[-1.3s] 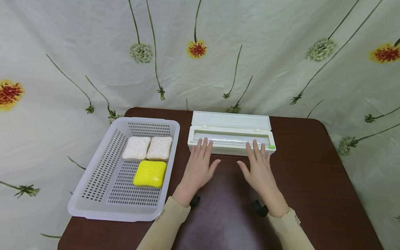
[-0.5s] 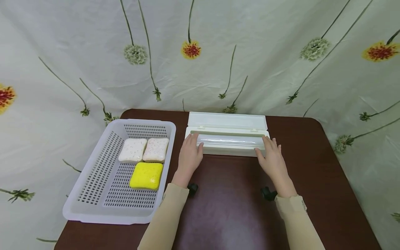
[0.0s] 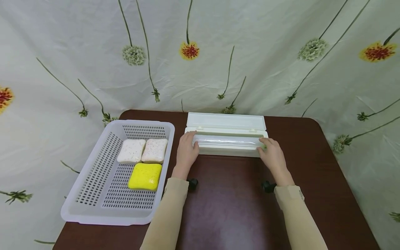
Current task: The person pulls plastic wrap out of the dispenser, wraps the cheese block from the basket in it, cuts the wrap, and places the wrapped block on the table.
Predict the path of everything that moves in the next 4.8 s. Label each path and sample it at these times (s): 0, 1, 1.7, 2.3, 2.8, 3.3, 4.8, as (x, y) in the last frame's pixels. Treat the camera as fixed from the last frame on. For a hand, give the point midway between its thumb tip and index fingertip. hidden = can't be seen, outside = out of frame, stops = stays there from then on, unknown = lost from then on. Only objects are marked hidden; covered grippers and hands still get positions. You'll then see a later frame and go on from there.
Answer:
clear plastic wrap: (227, 142) (228, 142) (227, 142) (228, 140) (228, 134) (230, 124) (235, 103)
left hand: (189, 137) (189, 137) (186, 134) (186, 131) (183, 120) (181, 104) (166, 72)
right hand: (251, 143) (252, 144) (252, 140) (255, 135) (261, 123) (271, 105) (314, 69)

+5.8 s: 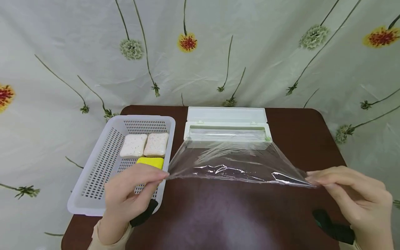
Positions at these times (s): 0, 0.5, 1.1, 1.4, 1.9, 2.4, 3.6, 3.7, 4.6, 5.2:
clear plastic wrap: (233, 161) (228, 185) (227, 193) (227, 191) (225, 187) (225, 186) (226, 183) stops
left hand: (156, 179) (171, 221) (182, 233) (180, 231) (182, 231) (181, 226) (181, 219) (179, 217) (139, 175) (120, 149)
right hand: (311, 183) (283, 221) (265, 243) (260, 242) (255, 236) (255, 232) (251, 224) stops

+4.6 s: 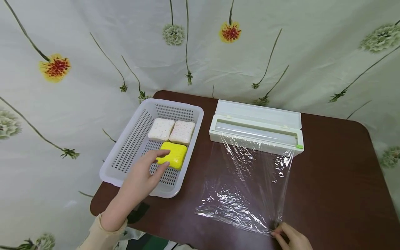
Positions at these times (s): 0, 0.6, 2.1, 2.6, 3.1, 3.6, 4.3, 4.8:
yellow cheese block: (172, 155) (172, 155) (171, 155) (171, 155) (168, 140) (188, 151) (235, 182) (242, 182)
left hand: (162, 160) (148, 132) (165, 153) (161, 147) (156, 136) (174, 145) (220, 176) (230, 177)

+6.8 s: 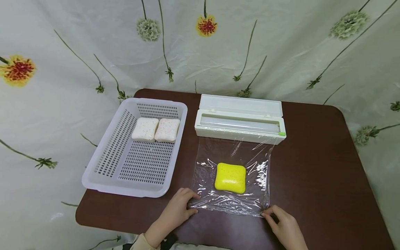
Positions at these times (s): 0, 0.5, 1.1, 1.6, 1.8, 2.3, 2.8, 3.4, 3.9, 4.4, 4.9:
clear plastic wrap: (233, 176) (233, 176) (232, 174) (233, 169) stops
left hand: (191, 204) (188, 202) (188, 198) (191, 187) (192, 180) (193, 170) (195, 176) (194, 177) (193, 174) (196, 185) (195, 181)
right hand: (256, 215) (256, 215) (257, 212) (262, 199) (265, 191) (259, 180) (250, 184) (251, 184) (253, 185) (246, 193) (249, 191)

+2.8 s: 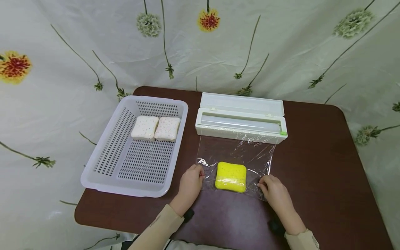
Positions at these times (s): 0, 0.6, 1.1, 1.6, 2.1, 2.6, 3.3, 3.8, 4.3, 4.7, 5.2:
yellow cheese block: (231, 177) (231, 177) (231, 177) (231, 177) (231, 177) (234, 171) (236, 155) (236, 148) stops
clear plastic wrap: (234, 167) (234, 166) (234, 167) (234, 167) (235, 166) (236, 162) (238, 153) (237, 148) stops
left hand: (195, 175) (195, 176) (193, 174) (197, 184) (195, 181) (197, 170) (200, 144) (200, 136) (199, 133) (195, 129) (196, 128)
right hand: (251, 184) (252, 184) (254, 185) (247, 193) (250, 191) (256, 181) (259, 155) (260, 146) (261, 142) (267, 140) (270, 133)

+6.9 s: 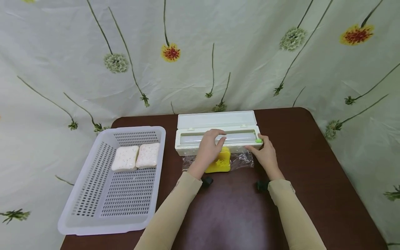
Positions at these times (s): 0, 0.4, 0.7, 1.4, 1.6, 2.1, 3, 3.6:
green slide cutter: (259, 140) (259, 140) (259, 140) (260, 142) (260, 142) (255, 141) (228, 143) (200, 144)
left hand: (217, 135) (241, 138) (247, 139) (251, 141) (250, 141) (246, 141) (220, 142) (193, 144)

